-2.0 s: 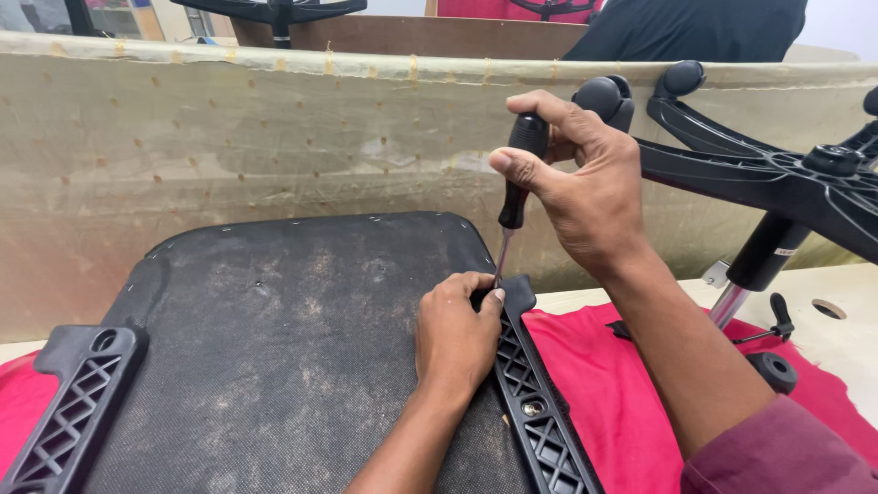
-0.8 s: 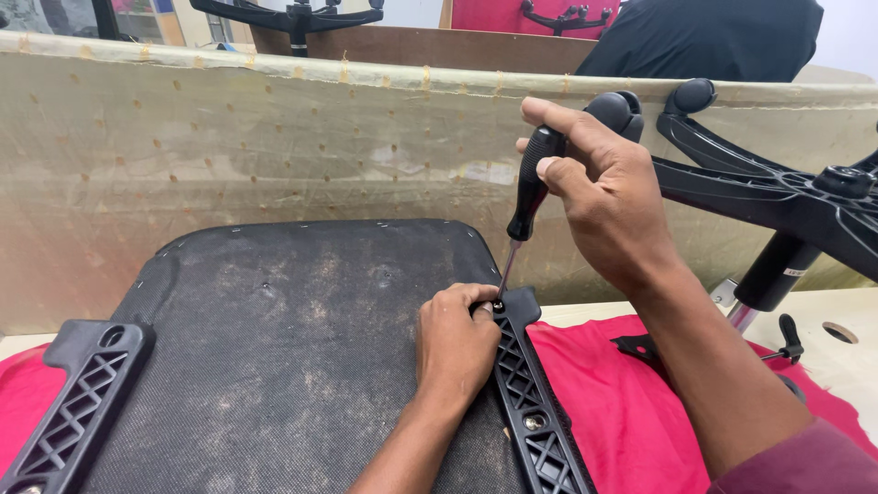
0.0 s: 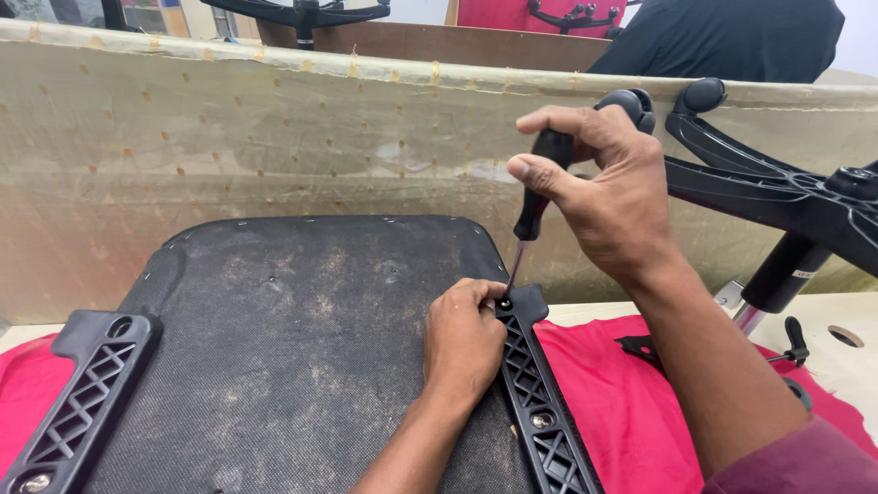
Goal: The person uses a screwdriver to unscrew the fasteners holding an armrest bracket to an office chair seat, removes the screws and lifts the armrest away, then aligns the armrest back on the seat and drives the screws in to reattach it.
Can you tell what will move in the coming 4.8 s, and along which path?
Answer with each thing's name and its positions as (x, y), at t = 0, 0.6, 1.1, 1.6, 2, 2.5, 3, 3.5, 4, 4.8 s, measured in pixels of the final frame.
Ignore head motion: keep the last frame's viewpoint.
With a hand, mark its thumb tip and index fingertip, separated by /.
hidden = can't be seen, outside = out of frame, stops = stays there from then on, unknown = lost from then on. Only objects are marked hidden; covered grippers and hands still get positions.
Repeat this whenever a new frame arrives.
left hand: (487, 301)/(502, 288) (506, 304)/(504, 290) (508, 304)/(504, 290) (494, 308)/(502, 288) (493, 308)/(502, 292) (507, 308)/(505, 293) (508, 306)/(502, 296) (515, 312)/(503, 299) stops
right hand: (519, 167)/(530, 129) (507, 165)/(518, 118) (516, 151)/(525, 113) (527, 153)/(532, 119) (512, 170)/(530, 124) (516, 182)/(537, 135) (517, 159)/(532, 123) (507, 170)/(529, 130) (535, 166)/(567, 120) (557, 153)/(556, 104)

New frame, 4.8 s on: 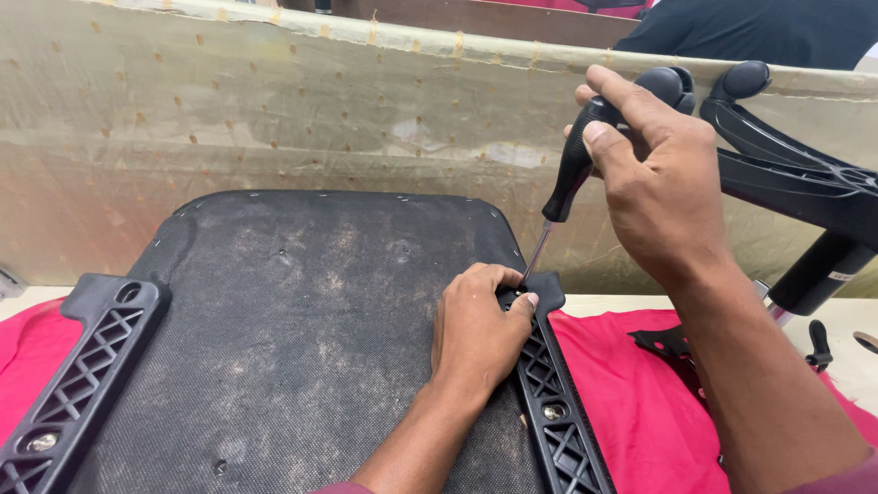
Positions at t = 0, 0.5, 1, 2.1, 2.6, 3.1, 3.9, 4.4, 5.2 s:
black-handled screwdriver: (564, 192) (562, 195) (562, 197) (546, 187) (550, 189) (568, 199) (562, 207) (564, 211) (554, 212)
silver screw: (521, 288) (521, 292) (521, 294) (520, 285) (533, 285) (547, 284) (547, 299) (552, 301) (541, 298)
left hand: (529, 296)/(517, 281) (524, 304)/(515, 275) (521, 306)/(515, 278) (558, 336)/(510, 263) (551, 325)/(507, 262) (560, 336)/(501, 258) (552, 339)/(507, 275) stops
right hand: (591, 127)/(591, 72) (580, 130)/(572, 78) (578, 135)/(581, 82) (547, 140)/(553, 79) (559, 141)/(557, 90) (582, 153)/(560, 87) (564, 154)/(556, 89) (566, 143)/(561, 92) (532, 167)/(548, 119)

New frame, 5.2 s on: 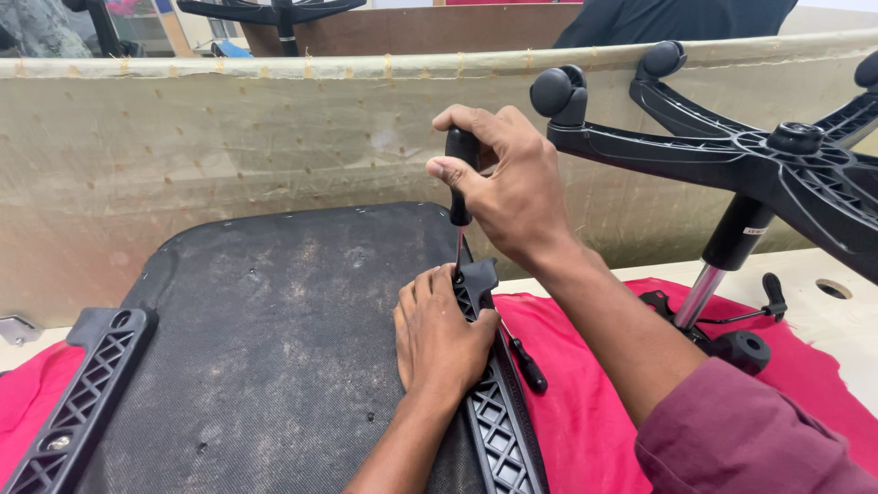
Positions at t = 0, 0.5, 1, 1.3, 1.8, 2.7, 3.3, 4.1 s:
right hand: (433, 168)/(440, 125) (441, 156)/(439, 117) (457, 151)/(447, 107) (445, 152)/(456, 118) (415, 168)/(429, 132) (434, 132)/(430, 100) (440, 139)/(449, 111) (441, 167)/(427, 117)

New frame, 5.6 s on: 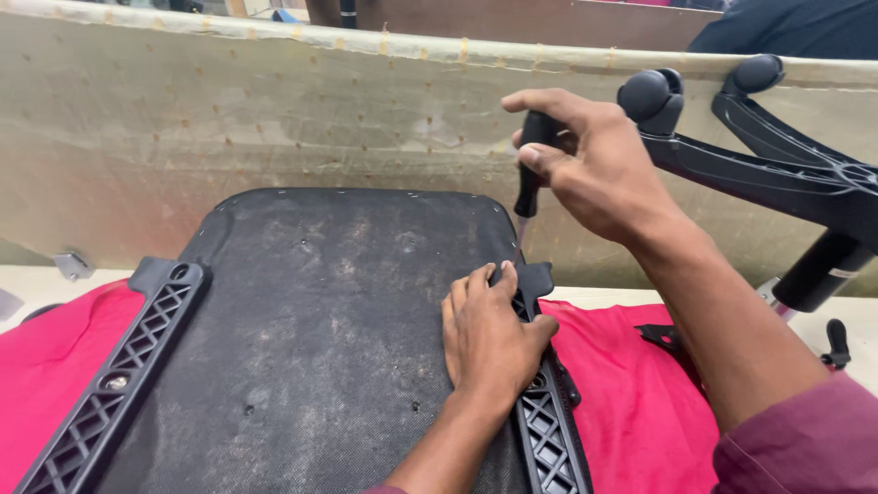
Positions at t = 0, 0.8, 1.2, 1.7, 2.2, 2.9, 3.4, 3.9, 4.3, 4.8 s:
black-handled screwdriver: (528, 191) (552, 199) (566, 196) (626, 281) (730, 423) outside outside outside outside outside
left hand: (547, 326)/(504, 267) (550, 323)/(510, 266) (549, 320)/(509, 262) (589, 410)/(523, 308) outside/(542, 413) outside/(566, 488) outside/(566, 485) outside/(573, 442) outside outside/(573, 493)
right hand: (526, 160)/(509, 109) (551, 172)/(548, 118) (551, 184)/(596, 107) (615, 257)/(720, 160) (702, 375)/(871, 306) (698, 449)/(877, 393) (712, 481)/(751, 364) (758, 462)/(772, 335) outside/(749, 382) outside/(840, 402)

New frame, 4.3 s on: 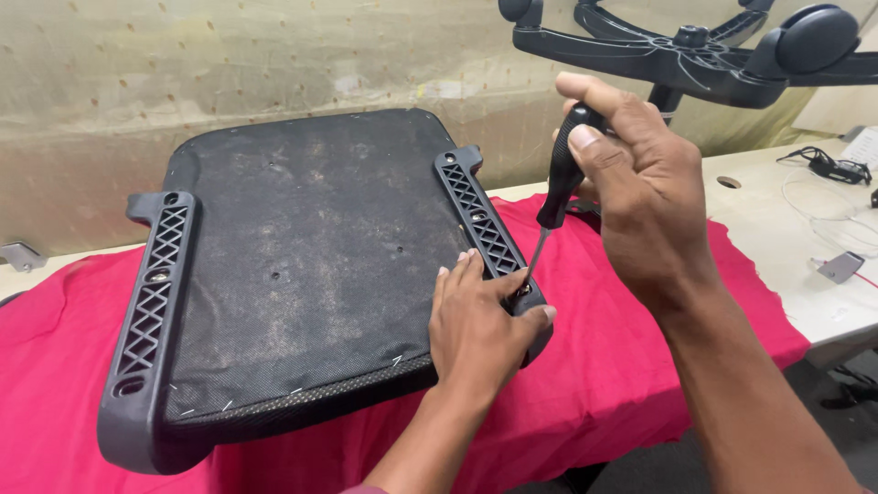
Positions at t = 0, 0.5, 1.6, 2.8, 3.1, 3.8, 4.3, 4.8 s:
black-handled screwdriver: (557, 198) (586, 203) (589, 194) (582, 207) (583, 197) (577, 207) (583, 203) (585, 203)
left hand: (549, 315)/(522, 272) (531, 300)/(518, 274) (534, 292)/(507, 285) (532, 286)/(517, 276) (539, 285)/(515, 279) (554, 293)/(514, 280) (540, 279)/(516, 281) (540, 279)/(517, 280)
right hand: (580, 141)/(567, 97) (625, 137)/(606, 103) (596, 143)/(590, 88) (561, 174)/(569, 114) (597, 149)/(583, 89) (553, 169)/(566, 118) (567, 155)/(580, 106) (566, 152)/(574, 110)

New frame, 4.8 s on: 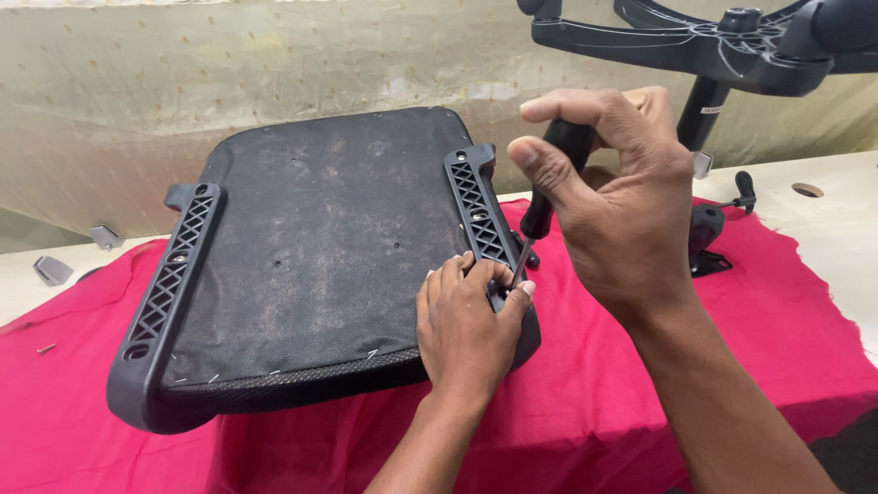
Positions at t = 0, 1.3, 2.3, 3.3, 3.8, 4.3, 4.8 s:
black-handled screwdriver: (542, 206) (525, 205) (522, 211) (524, 212) (516, 208) (530, 203) (532, 202)
left hand: (530, 288)/(507, 287) (530, 292)/(507, 289) (530, 292)/(507, 289) (530, 293)/(507, 291) (541, 319)/(509, 285) (537, 324)/(501, 283) (539, 327)/(499, 281)
right hand: (520, 148)/(526, 101) (533, 155)/(523, 98) (507, 160)/(509, 101) (517, 179)/(515, 104) (509, 153)/(499, 102) (545, 150)/(521, 106) (547, 146)/(530, 91)

